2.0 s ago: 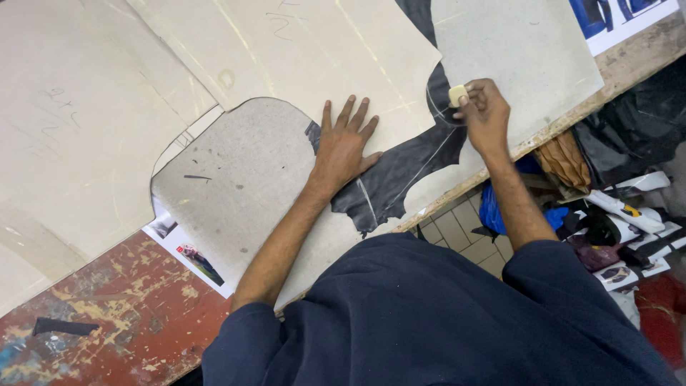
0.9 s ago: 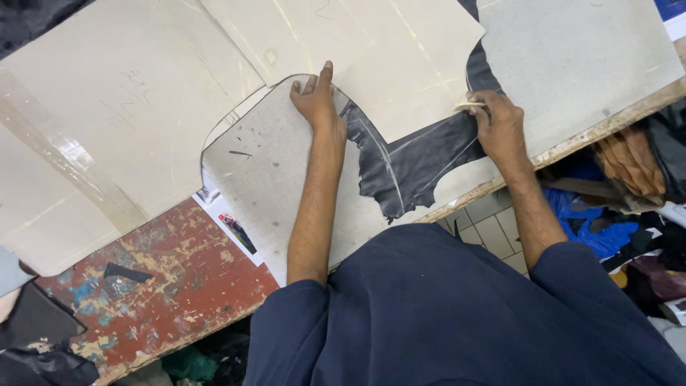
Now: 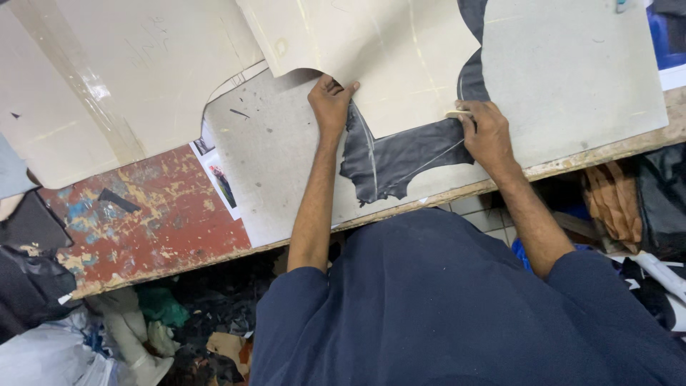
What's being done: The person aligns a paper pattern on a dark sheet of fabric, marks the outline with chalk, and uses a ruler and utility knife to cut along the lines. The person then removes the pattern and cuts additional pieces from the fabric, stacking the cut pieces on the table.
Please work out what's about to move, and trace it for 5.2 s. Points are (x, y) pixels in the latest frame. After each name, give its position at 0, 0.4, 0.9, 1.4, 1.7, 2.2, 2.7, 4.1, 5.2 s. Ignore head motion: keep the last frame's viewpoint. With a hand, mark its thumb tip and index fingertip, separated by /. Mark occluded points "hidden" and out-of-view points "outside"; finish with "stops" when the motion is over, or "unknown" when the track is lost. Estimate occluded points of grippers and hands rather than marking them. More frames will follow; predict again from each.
large beige paper pattern: (364, 43) (368, 49) (360, 47) (358, 46) (356, 43) (356, 52) (353, 45) (365, 40) (215, 110)
yellow tailor's chalk: (458, 114) (455, 113) (445, 144) (440, 149) (443, 147) (554, 91) (482, 113) (530, 65) (547, 69)
left hand: (356, 84)/(347, 75) (349, 85)/(340, 77) (345, 88)/(337, 81) (348, 87)/(337, 78) (346, 90)/(336, 82) (347, 90)/(338, 83) (347, 89)/(337, 80) (344, 80)/(335, 73) (280, 139)/(271, 126)
right hand: (461, 116)/(460, 103) (456, 115)/(456, 105) (456, 141)/(447, 132) (447, 148)/(443, 123) (448, 149)/(444, 123) (555, 87)/(559, 83) (479, 119)/(485, 97) (535, 72)/(536, 61) unknown

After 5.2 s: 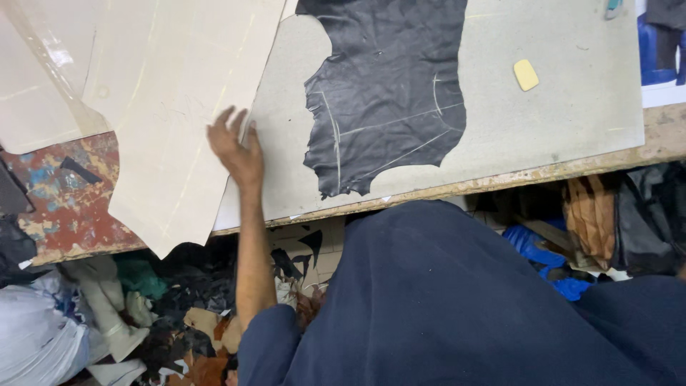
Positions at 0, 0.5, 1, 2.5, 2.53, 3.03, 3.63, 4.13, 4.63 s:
large beige paper pattern: (182, 86) (175, 69) stops
steel ruler: hidden hidden hidden (401, 45) (402, 43) (410, 60) (366, 69) (331, 50) (352, 17)
teal utility knife: (612, 7) (612, 7) (612, 7) (612, 7) (612, 7) outside hidden hidden hidden
left hand: (248, 122)/(240, 108) (270, 131)/(266, 119) (287, 88)/(287, 76) (303, 84)/(307, 77) (303, 85)/(307, 77) (300, 84)/(307, 78) (323, 68)/(328, 72) (380, 87)/(381, 76) (366, 78)/(390, 79)

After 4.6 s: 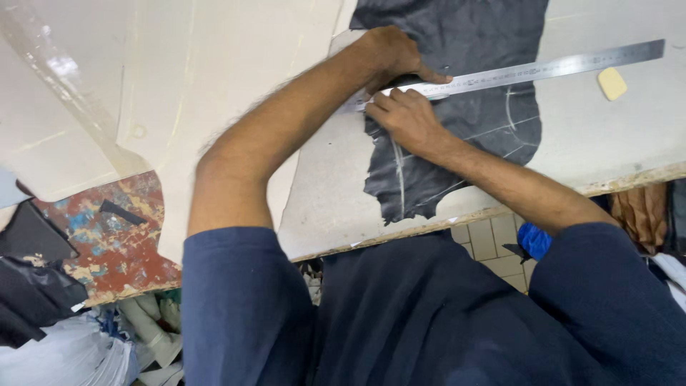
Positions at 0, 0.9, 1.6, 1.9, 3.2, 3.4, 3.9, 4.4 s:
steel ruler: (504, 76) (607, 134) outside stops
teal utility knife: hidden (614, 119) (526, 106) (520, 100) (530, 135) (536, 141) (571, 155) (684, 138)
small dark leather scrap: hidden hidden hidden hidden hidden hidden (513, 111) (629, 176)
left hand: (416, 84)/(442, 82) (405, 88)/(419, 78) (497, 90)/(532, 71) (503, 91)/(533, 78) (501, 144)/(527, 104) (499, 146)/(526, 104) (493, 145)/(526, 97) (498, 160)/(454, 116)
right hand: (379, 117)/(372, 109) (589, 124)/(587, 111) (510, 98)/(517, 102) (510, 99)/(516, 96) (520, 139)/(527, 136) (522, 143)/(534, 142) (568, 146)/(571, 143) (602, 149)/(613, 139)

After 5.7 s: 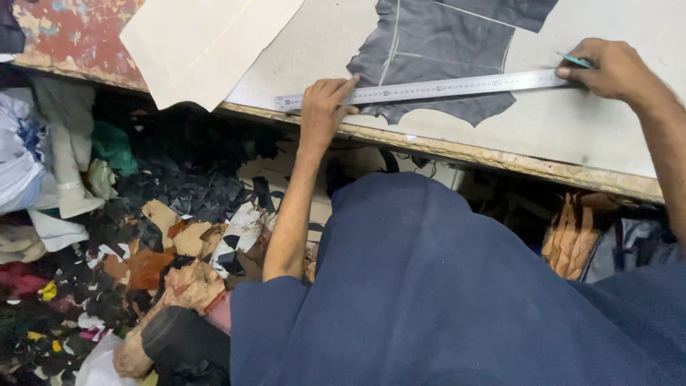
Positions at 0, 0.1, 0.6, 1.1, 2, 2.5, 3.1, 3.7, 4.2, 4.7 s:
steel ruler: (439, 88) (442, 93) (454, 101) (478, 95) (463, 103) (461, 102) (447, 100) (467, 89) (461, 84) (452, 88)
teal utility knife: (577, 61) (573, 59) (563, 75) (553, 67) (562, 89) (564, 88) (427, 107) hidden hidden hidden
narrow dark leather scrap: hidden hidden hidden hidden hidden hidden hidden hidden (448, 115) (449, 133)
left hand: (351, 109)/(355, 77) (353, 117)/(355, 82) (361, 107)/(364, 99) (357, 110)/(363, 100) (354, 109)/(364, 100) (358, 108)/(364, 101) (386, 83)/(402, 82) (401, 95)/(436, 99) (380, 95)/(438, 99) (378, 105)/(400, 77)
right hand: (553, 72)/(565, 70) (553, 69)/(566, 67) (557, 82)/(552, 68) (564, 63)/(548, 61) (565, 87)/(552, 80) (561, 85)/(551, 82) (444, 118)/(431, 107) (375, 119)/(367, 111) (515, 104)/(500, 99) (482, 154)/(474, 146)

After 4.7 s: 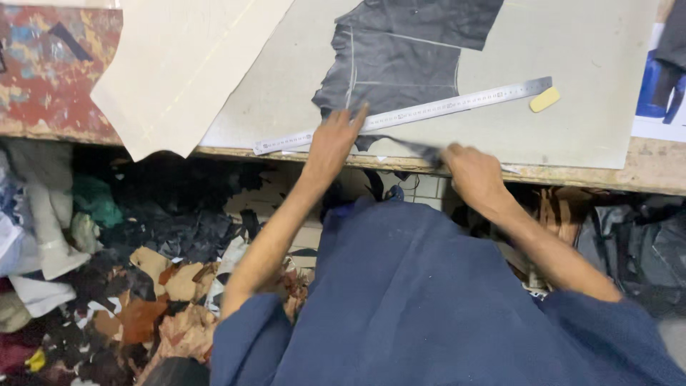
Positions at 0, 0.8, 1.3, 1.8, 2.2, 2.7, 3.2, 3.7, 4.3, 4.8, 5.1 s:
steel ruler: (405, 115) (350, 55) outside outside outside outside outside outside outside outside outside
teal utility knife: hidden (376, 164) (374, 44) hidden hidden hidden (354, 175) (465, 96) outside (563, 40) (593, 53)
large dark leather sheet: (429, 18) (429, 18) (429, 18) (429, 18) (429, 18) (429, 18) (429, 18) (429, 18) outside outside outside
chalk-marked dark leather panel: (405, 75) (405, 75) (405, 75) (405, 75) (405, 75) (405, 75) (405, 75) (401, 90) (637, 0) (622, 2) (622, 2)
jagged dark leather strip: hidden hidden hidden hidden hidden hidden (345, 113) (304, 42) outside stops
left hand: (347, 131)/(364, 104) (321, 106)/(325, 104) (350, 38)/(353, 4) (366, 51)/(385, 34) (372, 45)/(382, 37) (378, 93)/(395, 90) (356, 90)/(376, 59) (260, 3)/(265, 5) (365, 20)/(352, 11) (285, 20)/(262, 0) (289, 18)/(278, 8)
right hand: (452, 166)/(443, 159) (360, 166)/(368, 153) (367, 47)/(375, 55) (376, 58)/(381, 44) (376, 94)/(380, 95) (372, 117)/(376, 116) (342, 188)/(349, 194) (450, 97)/(466, 101) outside (569, 45)/(580, 24) (510, 47)/(514, 29)

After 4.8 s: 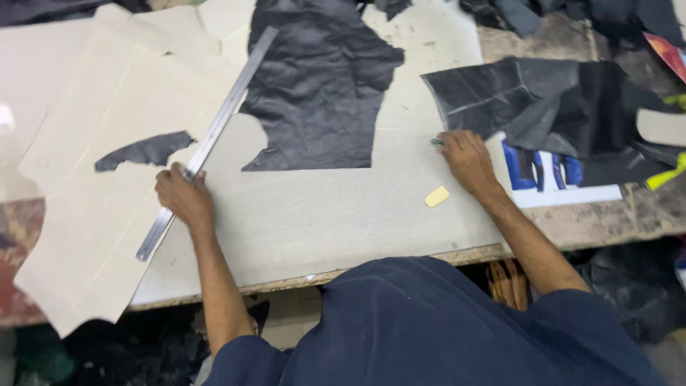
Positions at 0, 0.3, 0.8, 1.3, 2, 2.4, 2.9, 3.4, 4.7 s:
large beige paper pattern: (123, 166) (123, 166) (123, 166) (129, 148) (71, 108) (44, 105) (33, 105) (13, 105) hidden
steel ruler: (209, 142) (207, 144) (244, 127) (245, 136) stops
teal utility knife: (438, 142) (460, 150) stops
left hand: (202, 173)/(177, 164) (204, 172)/(192, 168) (218, 167)/(207, 156) (72, 306)/(76, 309) outside outside/(5, 186) outside/(7, 184) outside/(2, 151) outside
right hand: (440, 149)/(442, 134) (391, 164)/(388, 152) (343, 223)/(333, 210) (229, 139)/(234, 122) (191, 141)/(218, 124) (182, 136)/(198, 124) (123, 124)/(131, 123) (131, 141)/(140, 135) (490, 272)/(489, 253)

